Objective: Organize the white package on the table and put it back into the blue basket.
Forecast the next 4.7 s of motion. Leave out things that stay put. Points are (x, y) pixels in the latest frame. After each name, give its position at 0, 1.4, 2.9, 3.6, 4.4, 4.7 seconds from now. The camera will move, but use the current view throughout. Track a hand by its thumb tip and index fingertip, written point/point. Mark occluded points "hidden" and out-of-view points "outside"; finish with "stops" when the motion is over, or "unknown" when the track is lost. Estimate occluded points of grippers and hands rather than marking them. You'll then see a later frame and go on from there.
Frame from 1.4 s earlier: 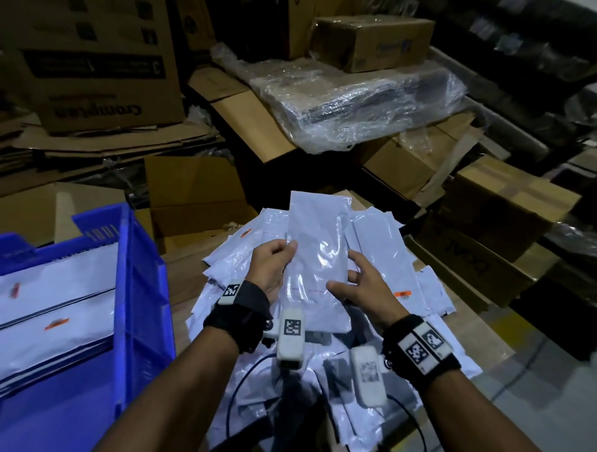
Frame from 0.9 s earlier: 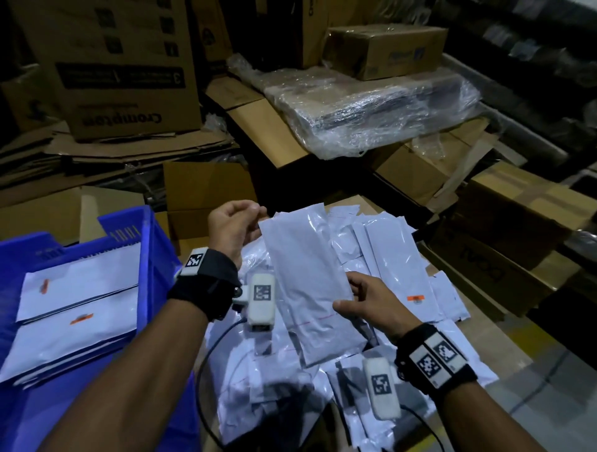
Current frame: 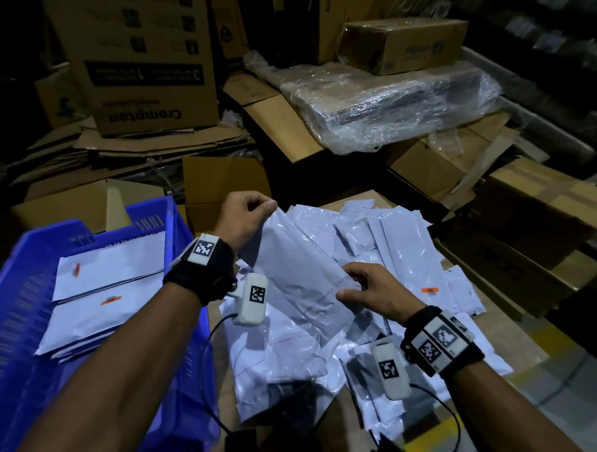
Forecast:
white package with orange sticker: (300, 275) (272, 233) (209, 241) (116, 290) (97, 382) (100, 399)
left hand: (276, 203)/(277, 207) (239, 220)/(248, 218) (190, 253)/(190, 235) (49, 282)/(49, 280) outside outside
right hand: (337, 295)/(334, 283) (320, 268)/(336, 252) (222, 241)/(218, 207) (123, 266)/(132, 259) (88, 364)/(93, 351) (89, 381)/(91, 360)

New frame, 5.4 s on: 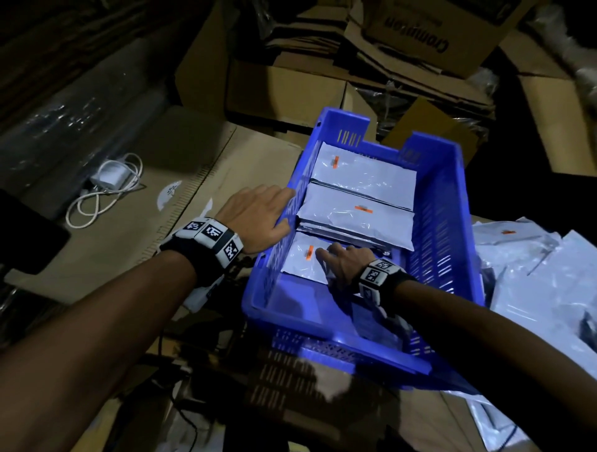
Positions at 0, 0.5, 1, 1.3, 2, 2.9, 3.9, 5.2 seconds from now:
white package with orange sticker: (328, 264) (342, 268) stops
white package with barcode label: hidden hidden hidden hidden (511, 342) outside outside (588, 304)
left hand: (287, 220)/(287, 200) (349, 196)/(342, 178) (589, 255)/(571, 235) outside/(578, 282) (526, 315)/(515, 291) outside outside outside
right hand: (330, 279)/(324, 257) (378, 243)/(377, 228) outside outside (567, 356)/(572, 350) outside outside outside

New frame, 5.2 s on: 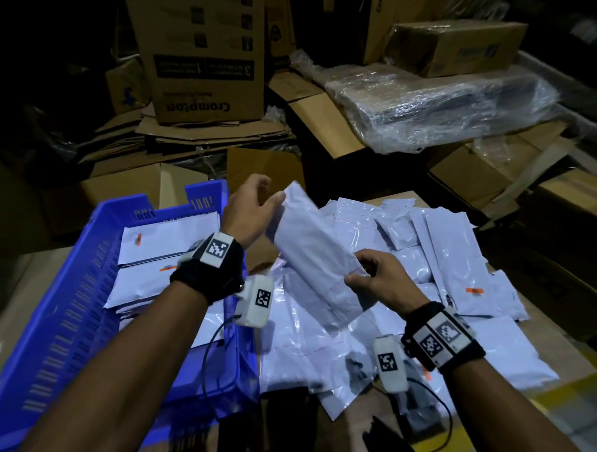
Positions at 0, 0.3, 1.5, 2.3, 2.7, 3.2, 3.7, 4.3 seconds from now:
white package with barcode label: (315, 256) (304, 223) (238, 233) (151, 318) (170, 325) (164, 332) (164, 332) (181, 319)
left hand: (281, 190)/(272, 188) (296, 202)/(287, 209) (172, 227)/(157, 219) (30, 358)/(30, 319) (22, 351)/(46, 307) (29, 350)/(45, 304) (64, 277)/(65, 267) (158, 319)/(166, 310)
right hand: (347, 280)/(344, 270) (337, 264)/(331, 247) (289, 260)/(305, 228) (190, 286)/(177, 275) (200, 310)/(210, 306) (180, 319)/(187, 303) (175, 299)/(171, 277) (177, 290)/(178, 269)

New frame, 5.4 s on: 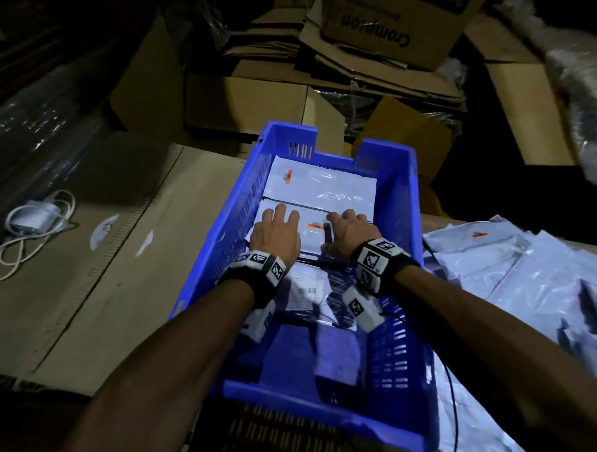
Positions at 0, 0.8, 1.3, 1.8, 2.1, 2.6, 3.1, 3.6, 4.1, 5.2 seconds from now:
white package with orange sticker: hidden hidden (587, 351) (587, 351) (579, 351) (590, 355) (544, 345) (554, 322) (533, 358) outside
left hand: (296, 234)/(292, 218) (361, 218)/(347, 214) outside outside outside/(561, 322) outside (539, 336)/(524, 314) outside (531, 336)/(532, 335) outside
right hand: (323, 247)/(331, 220) (410, 241)/(414, 227) outside outside outside outside outside outside outside outside

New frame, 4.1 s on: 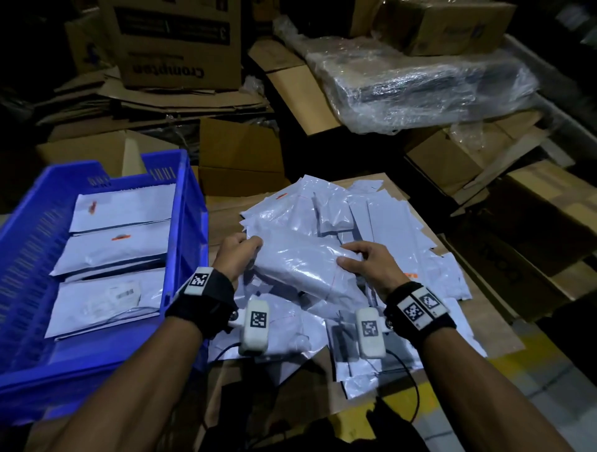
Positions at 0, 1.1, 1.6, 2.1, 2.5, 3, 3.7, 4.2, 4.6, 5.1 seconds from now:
white package with orange sticker: (303, 263) (325, 209) (348, 190) (361, 184) (363, 190) (356, 194) (309, 248) (305, 247) (292, 229) (277, 205)
left hand: (259, 243)/(260, 243) (308, 227)/(311, 222) (290, 215)/(289, 205) (296, 209)/(291, 201) (303, 225)/(299, 224) (276, 212)/(271, 207) (282, 189)/(283, 188) (277, 190)/(280, 195) (245, 172)/(248, 176) (266, 202)/(265, 203)
right hand: (338, 260)/(339, 251) (347, 208)/(337, 213) (355, 200)/(356, 189) (353, 199)/(359, 185) (350, 202)/(359, 192) (346, 208)/(354, 198) (314, 245)/(314, 233) (331, 187)/(323, 195) (305, 252)/(302, 237) (292, 221)/(289, 211)

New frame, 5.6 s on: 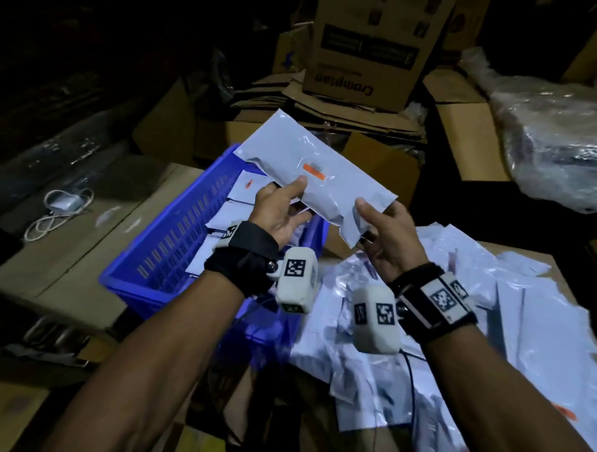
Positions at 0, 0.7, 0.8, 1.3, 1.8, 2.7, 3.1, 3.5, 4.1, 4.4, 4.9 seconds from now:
white package with orange sticker: (314, 174) (274, 176) (272, 180) (273, 187) (274, 189) (268, 189) stops
glossy white package: (405, 324) (405, 324) (405, 324) (405, 324) (405, 324) (405, 324) (405, 324) (405, 324) (391, 338) (417, 312) (429, 257)
left hand: (307, 181)/(306, 175) (253, 186)/(254, 171) (260, 186)/(259, 174) (266, 186)/(263, 179) (270, 189)/(269, 179) (309, 175)/(307, 175) (422, 249)/(415, 242) (385, 308)/(386, 287) (376, 323)/(379, 307) (402, 309)/(401, 298) (416, 255)/(422, 253)
right hand: (355, 201)/(361, 192) (295, 178)/(294, 175) (293, 181)/(293, 183) (296, 187)/(316, 185) (281, 201)/(291, 191) (335, 198)/(343, 200) (444, 319)/(455, 314) (429, 332)/(452, 330) (436, 338)/(442, 326) (467, 296)/(478, 278) (437, 287)/(441, 277)

